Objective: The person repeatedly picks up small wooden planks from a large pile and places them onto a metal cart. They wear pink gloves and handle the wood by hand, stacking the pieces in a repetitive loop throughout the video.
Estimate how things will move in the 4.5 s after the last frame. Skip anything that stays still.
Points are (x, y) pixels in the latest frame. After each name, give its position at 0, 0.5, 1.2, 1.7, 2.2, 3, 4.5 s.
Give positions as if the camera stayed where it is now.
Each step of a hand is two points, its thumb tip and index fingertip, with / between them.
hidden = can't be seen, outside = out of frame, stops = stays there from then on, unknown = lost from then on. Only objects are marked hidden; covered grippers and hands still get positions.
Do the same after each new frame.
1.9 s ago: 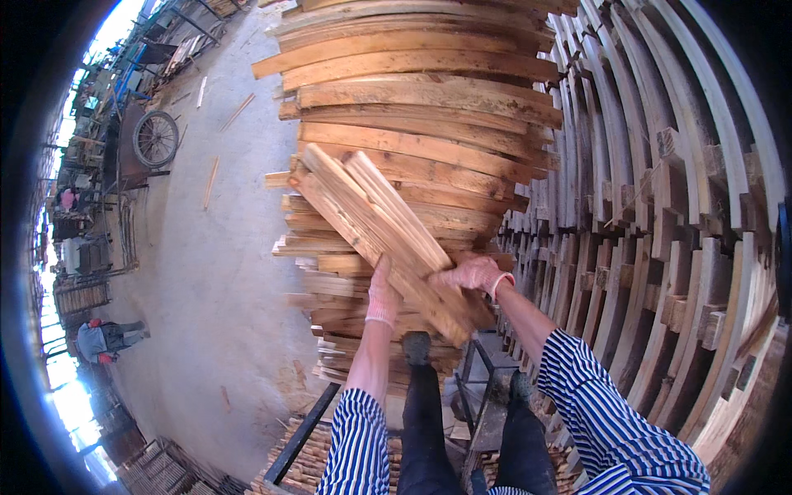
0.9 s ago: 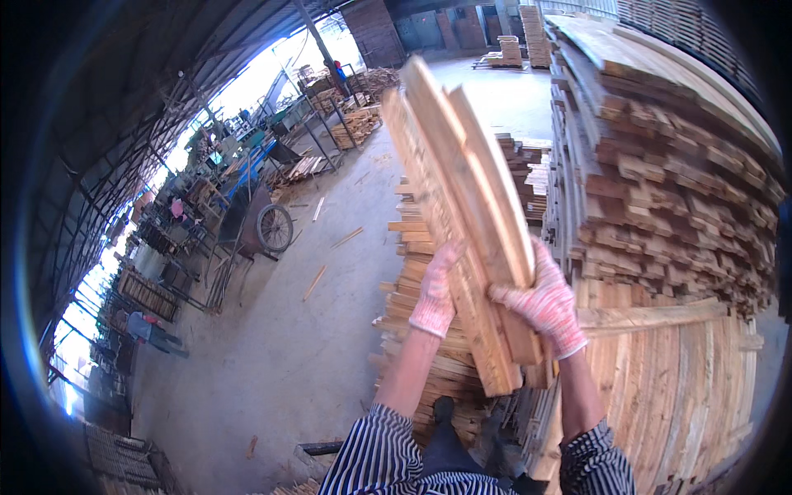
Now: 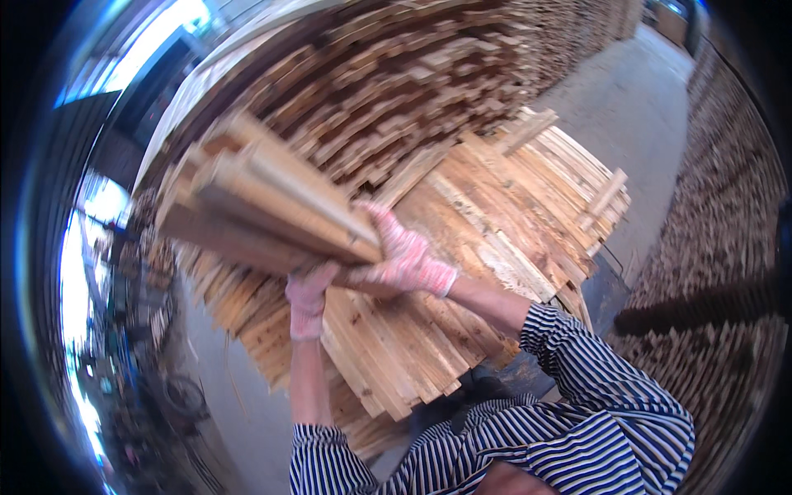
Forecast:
bundle of wooden planks: (278, 210) (412, 248) (472, 260) (463, 260) (509, 218) (521, 210) (522, 185)
left hand: (331, 264)/(331, 254) (382, 226)/(387, 213) (454, 213)/(457, 217) (442, 217)/(449, 217) (480, 187)/(485, 185) (520, 169)/(519, 180) (509, 154)/(525, 159)
right hand: (346, 280)/(359, 203) (475, 200)/(459, 201) (535, 198)/(526, 171) (515, 208)/(516, 186) (539, 186)/(524, 175) (536, 174)/(532, 167) (558, 188)/(552, 163)

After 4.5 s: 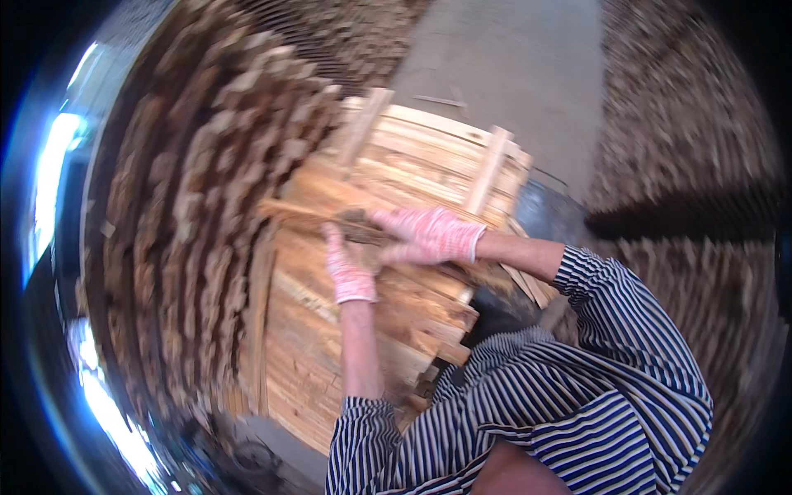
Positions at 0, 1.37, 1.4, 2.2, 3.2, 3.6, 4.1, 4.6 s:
bundle of wooden planks: (365, 235) (384, 243) (384, 243) (384, 243) (384, 243) (384, 243) (384, 243) hidden
bundle of pale wooden planks: (525, 265) (525, 265) (525, 265) (511, 255) (521, 271) (555, 268) (562, 146) (296, 158)
left hand: (324, 223)/(349, 209) (400, 291)/(389, 274) (403, 289)/(390, 272) (500, 264)/(495, 271) (525, 271)/(524, 272) (559, 275)/(553, 270) (602, 229)/(569, 190) (397, 261)/(353, 236)
right hand: (389, 251)/(376, 209) (566, 288)/(565, 289) (563, 295)/(562, 296) (538, 262)/(543, 251) (530, 282)/(530, 277) (565, 286)/(563, 275) (592, 236)/(590, 196) (401, 253)/(377, 179)

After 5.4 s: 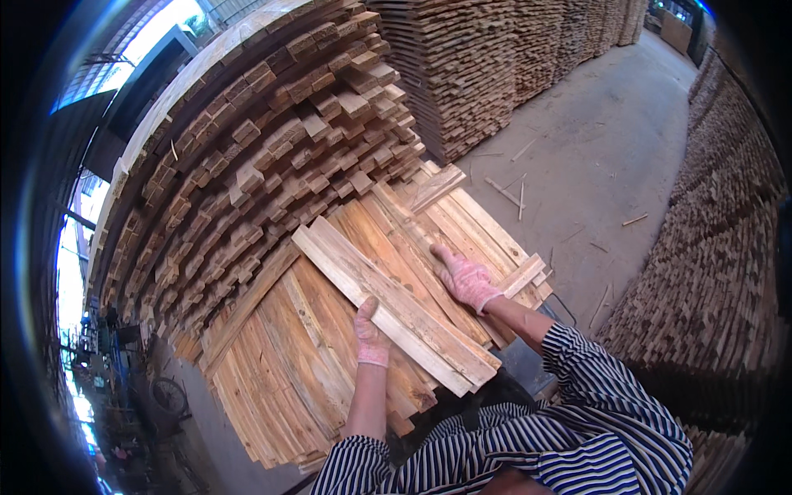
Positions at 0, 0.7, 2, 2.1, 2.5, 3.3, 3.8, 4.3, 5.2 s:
bundle of pale wooden planks: (396, 303) (417, 307) (452, 252) (455, 244) (436, 284) hidden hidden hidden hidden
left hand: (373, 300)/(381, 279) (414, 285)/(414, 268) (456, 275)/(419, 255) (464, 277)/(427, 257) (388, 464)/(361, 462) outside outside outside (256, 391)/(269, 392)
right hand: (441, 267)/(441, 250) (471, 252)/(471, 234) (453, 237)/(458, 209) (459, 232)/(464, 205) (411, 273)/(404, 236) (259, 437)/(239, 417) (204, 423)/(189, 405) (229, 377)/(236, 366) (254, 354)/(267, 349)

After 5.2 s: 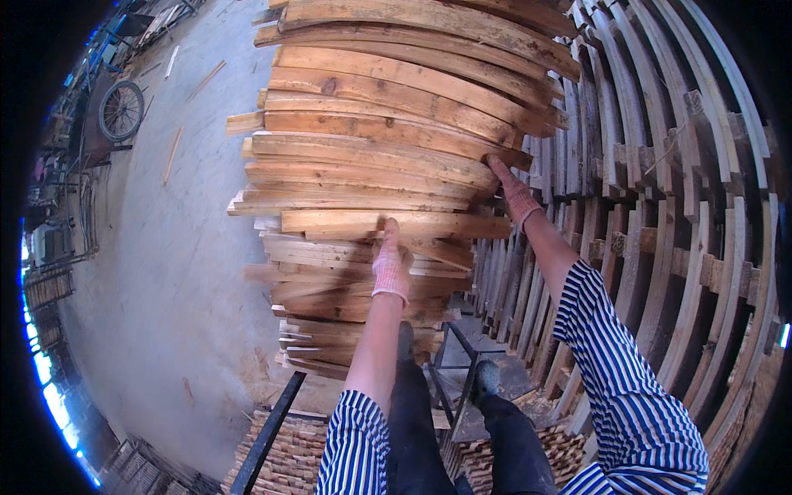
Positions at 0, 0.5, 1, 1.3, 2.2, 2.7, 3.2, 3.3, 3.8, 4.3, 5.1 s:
bundle of wooden slats: (394, 225) (363, 226) (355, 226) (355, 258) (496, 418) hidden hidden hidden hidden (747, 374) (740, 362)
left hand: (385, 222)/(388, 233) (365, 234)/(379, 229) (357, 241)/(380, 231) (343, 271)/(363, 261) (470, 489)/(455, 415) unknown
right hand: (490, 163)/(485, 167) (449, 262)/(481, 247) (421, 257)/(438, 232) (402, 313)/(411, 293) outside/(490, 425) unknown

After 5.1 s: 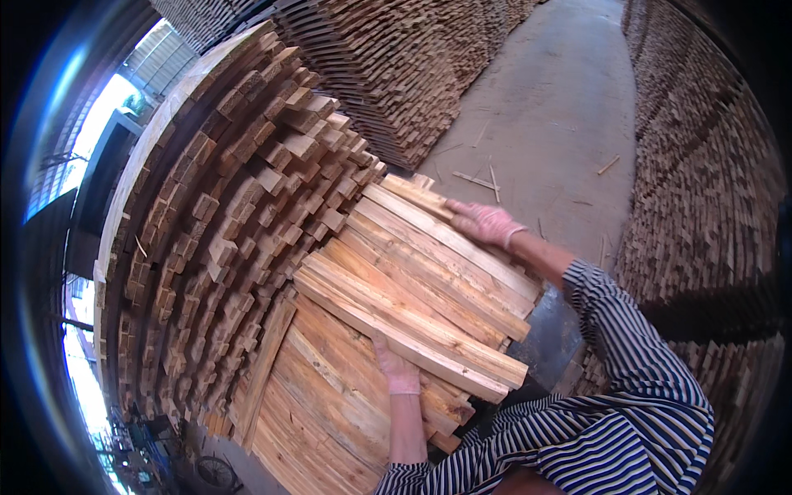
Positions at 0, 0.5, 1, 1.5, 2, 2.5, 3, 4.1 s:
bundle of wooden slats: (408, 324) (423, 286) (422, 300) (427, 296) (453, 293) (463, 298) hidden hidden
short wooden plank: hidden hidden hidden hidden hidden hidden (355, 387) (298, 398)
narrow wooden plank: hidden hidden hidden hidden hidden hidden (553, 385) (523, 364)
left hand: (375, 334)/(384, 314) (414, 300)/(424, 285) (406, 295)/(413, 283) (415, 287)/(421, 277) (414, 280)/(432, 274) (474, 313)/(474, 304) (365, 436)/(335, 413) (308, 415)/(285, 401)
right hand: (453, 224)/(447, 204) (425, 286)/(425, 247) (467, 203)/(475, 194) (442, 207)/(453, 192) (454, 298)/(454, 248) (482, 345)/(473, 297) (551, 374)/(549, 364) (514, 396)/(519, 368)

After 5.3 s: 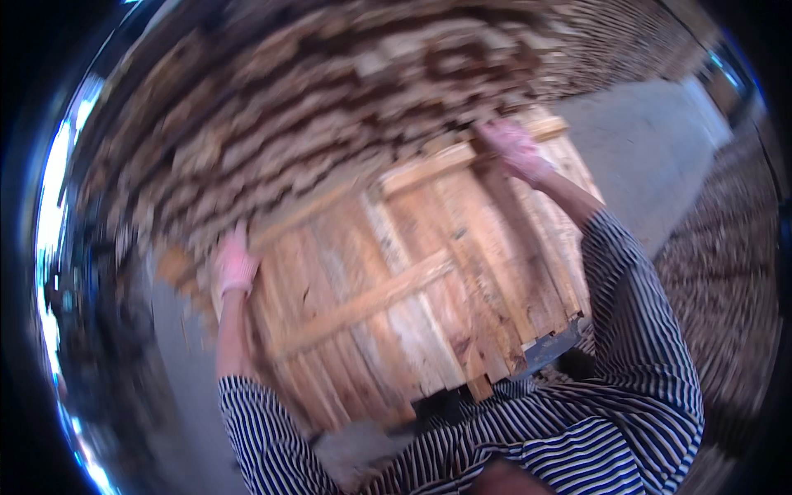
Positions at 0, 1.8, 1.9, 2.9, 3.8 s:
narrow wooden plank: (474, 151) (494, 146) (494, 144) (475, 151) (352, 302)
long wooden spacer plank: (303, 210) (316, 204) (314, 204) (282, 232) (236, 276)
left hand: (265, 246)/(252, 217) (255, 258)/(249, 223) (252, 258)/(246, 224) (258, 237)/(258, 227) (273, 479)/(263, 481)
right hand: (503, 151)/(491, 130) (499, 157)/(487, 141) (498, 156)/(486, 140) (494, 145)/(479, 133) (364, 387)/(338, 380)

